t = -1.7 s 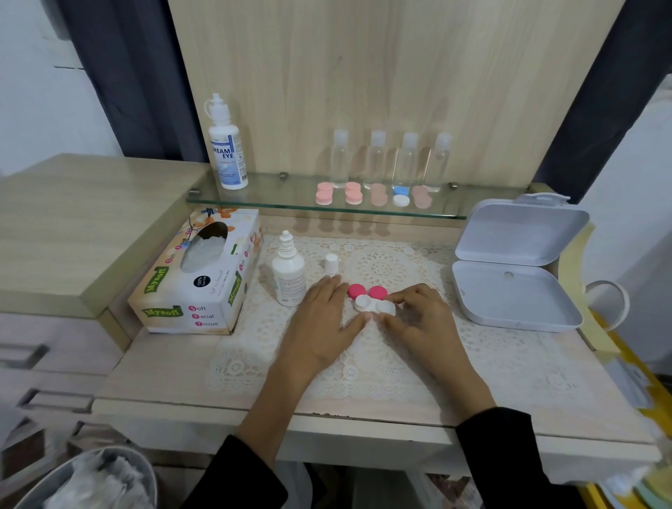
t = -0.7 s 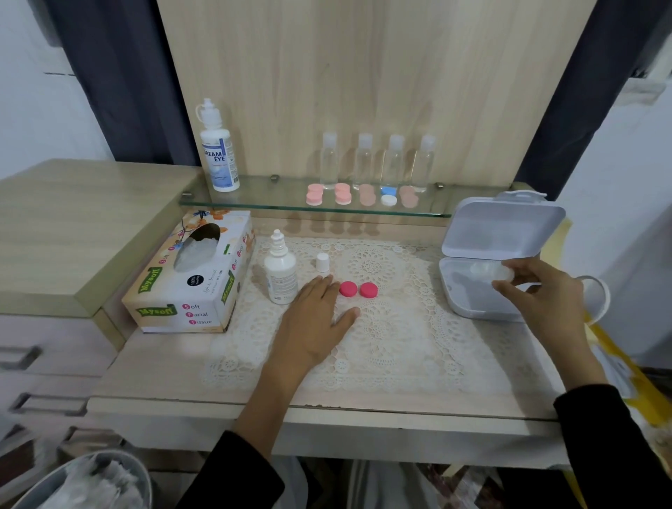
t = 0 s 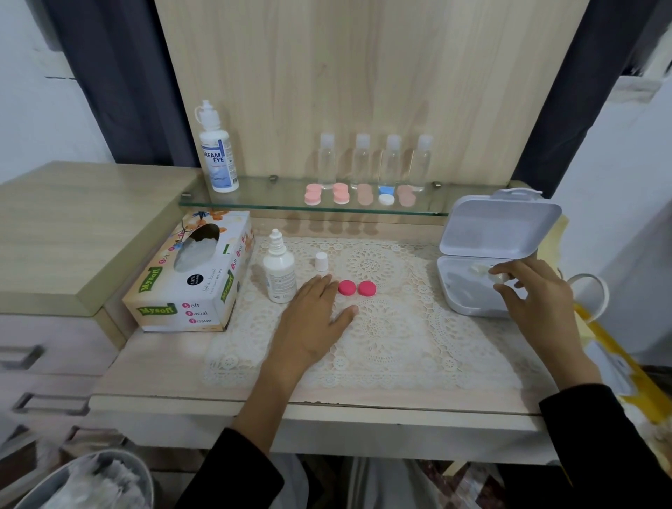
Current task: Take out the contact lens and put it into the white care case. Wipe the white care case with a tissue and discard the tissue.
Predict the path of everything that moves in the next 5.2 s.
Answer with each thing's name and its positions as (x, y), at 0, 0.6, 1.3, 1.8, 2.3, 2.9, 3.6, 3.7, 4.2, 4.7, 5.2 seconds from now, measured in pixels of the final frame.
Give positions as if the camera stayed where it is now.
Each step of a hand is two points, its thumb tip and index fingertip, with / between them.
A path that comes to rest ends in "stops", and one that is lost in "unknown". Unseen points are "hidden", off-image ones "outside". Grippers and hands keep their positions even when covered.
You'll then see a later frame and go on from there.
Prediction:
white contact lens case base: (487, 272) (390, 301) (365, 311) (363, 311) (363, 312) (362, 314) (360, 314) (361, 313) (362, 313) (371, 313) (367, 312)
white tissue: hidden hidden hidden hidden hidden (205, 232) (183, 214) (175, 208) (293, 273) (352, 307) (346, 315)
left hand: (355, 303)/(339, 274) (353, 305)/(340, 276) (347, 305)/(351, 297) (251, 250)/(261, 244) (203, 249)/(198, 242) (199, 245)/(197, 248) (144, 196)/(154, 191) (147, 195)/(167, 187) (292, 268)/(305, 258) (347, 301)/(357, 289) (350, 317)/(351, 311)
right hand: (502, 289)/(497, 273) (397, 307)/(399, 293) (369, 318)/(373, 304) stops

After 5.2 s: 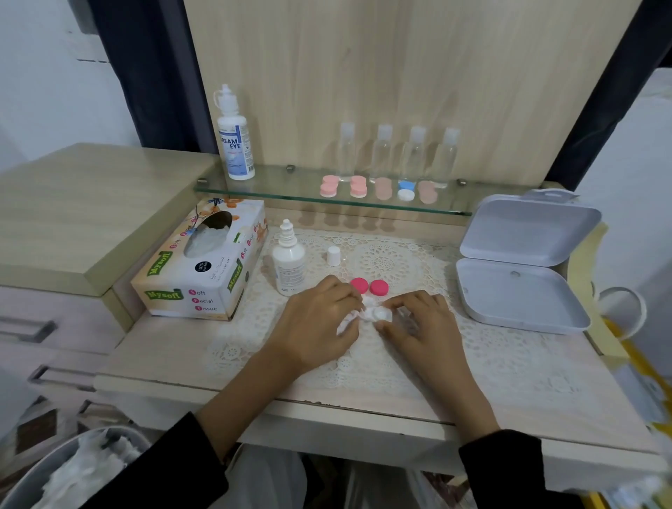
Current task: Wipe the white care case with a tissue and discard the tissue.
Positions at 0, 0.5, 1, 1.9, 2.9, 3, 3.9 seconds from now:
white tissue: (355, 314) (365, 316) (362, 313) (356, 307) (353, 310) (351, 308) (337, 309)
left hand: (358, 317)/(360, 310) (351, 327)/(364, 314) (353, 314)/(366, 303) (356, 312)/(352, 302) (365, 316)/(364, 307) (361, 312)/(361, 305) (340, 305)/(354, 299)

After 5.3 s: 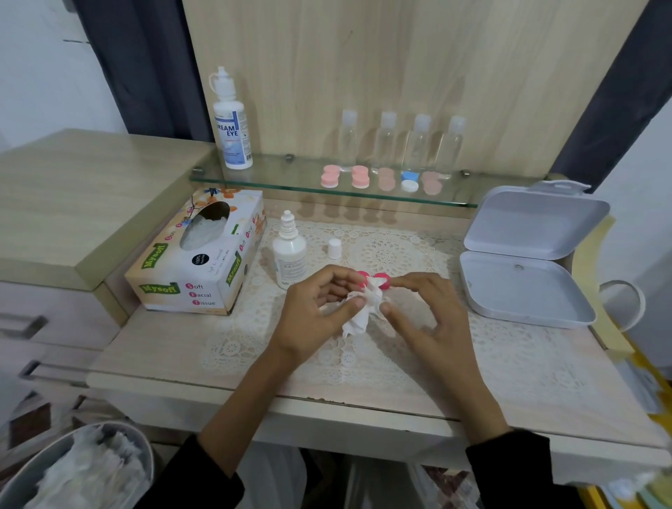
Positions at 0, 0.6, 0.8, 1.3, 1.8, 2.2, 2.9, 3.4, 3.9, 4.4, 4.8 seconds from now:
white tissue: (362, 304) (417, 300) (405, 304) (382, 311) (390, 309) (378, 304) (395, 293) (381, 298) (394, 302) (396, 318) (385, 320)
left hand: (365, 301)/(366, 281) (373, 311)/(369, 282) (374, 314)/(369, 295) stops
right hand: (383, 304)/(386, 283) (421, 298)/(417, 284) (400, 303)/(401, 295) (381, 321)/(382, 313) (380, 316)/(384, 304) (386, 309)/(383, 312) (394, 294)/(384, 281) (390, 296)/(380, 291) (410, 302)/(402, 311) (384, 314)/(390, 314) (373, 317)/(380, 321)

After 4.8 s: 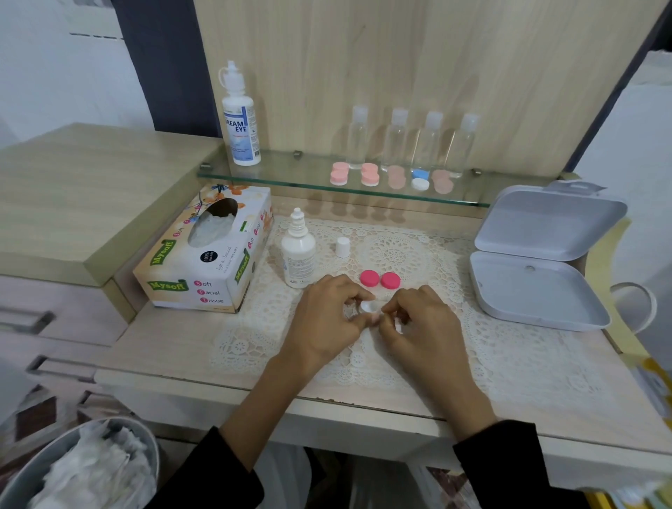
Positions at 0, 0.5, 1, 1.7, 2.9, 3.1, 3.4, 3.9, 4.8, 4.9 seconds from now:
white tissue: (395, 320) (393, 291) (380, 295) (372, 300) (391, 297) (382, 294) (392, 297) (387, 293) (381, 296) (393, 295)
left hand: (380, 313)/(376, 296) (379, 295)/(375, 294) (362, 283)/(358, 310) (365, 288)/(365, 306) (368, 290)/(365, 311) (367, 289)/(363, 312) (364, 289)/(362, 308) (362, 289)/(363, 309) (362, 286)/(360, 301) (362, 286)/(360, 300)
right hand: (382, 317)/(390, 321) (398, 293)/(392, 273) (383, 303)/(383, 308) (374, 303)/(371, 304) (399, 300)/(400, 305) (382, 304)/(385, 314) (400, 300)/(402, 304) (396, 297)/(397, 303) (384, 307)/(389, 314) (393, 304)/(396, 311)

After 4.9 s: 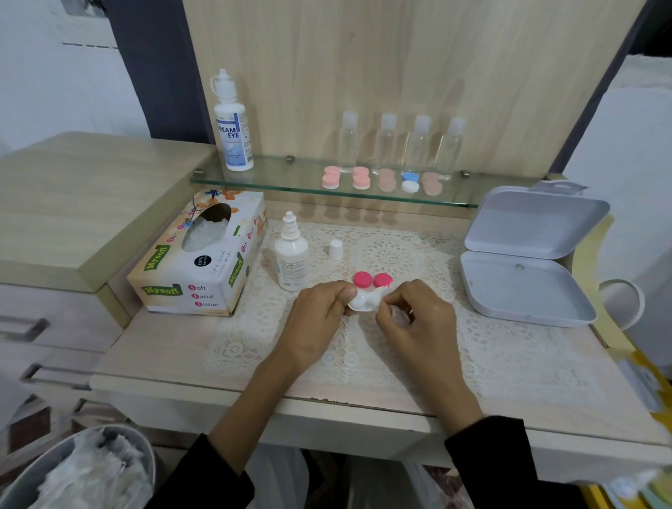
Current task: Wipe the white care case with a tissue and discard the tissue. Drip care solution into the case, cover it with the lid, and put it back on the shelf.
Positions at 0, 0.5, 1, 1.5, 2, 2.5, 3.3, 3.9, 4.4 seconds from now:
white tissue: (385, 295) (407, 287) (403, 310) (401, 312) (408, 310) (417, 302) (280, 324) (35, 407) (4, 458)
left hand: (355, 287)/(353, 301) (355, 282)/(356, 294) (362, 310)/(365, 299) (351, 304)/(359, 300) (351, 307)/(359, 302) (350, 306)/(359, 290) (228, 316)/(242, 305) outside outside
right hand: (385, 304)/(389, 310) (408, 283)/(400, 269) (387, 305)/(382, 302) (383, 308)/(379, 307) (389, 305)/(387, 303) (403, 294)/(398, 291) (281, 318)/(280, 306) (46, 404)/(39, 397) (9, 451)/(2, 441)

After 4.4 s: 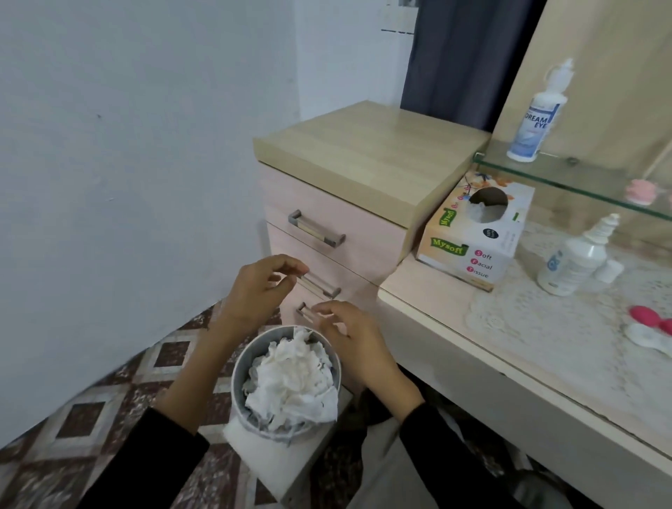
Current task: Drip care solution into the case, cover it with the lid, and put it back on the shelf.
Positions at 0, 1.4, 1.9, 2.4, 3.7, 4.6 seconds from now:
small white dropper bottle: (574, 260) (574, 260) (580, 258) (577, 264) (595, 293) (598, 295)
left hand: (291, 275)/(307, 271) (657, 339)/(660, 320) (588, 273)/(568, 227) (586, 286)/(590, 246) (550, 282)/(611, 275) (562, 289)/(612, 280)
right hand: (319, 315)/(312, 307) (671, 352)/outside outside stops

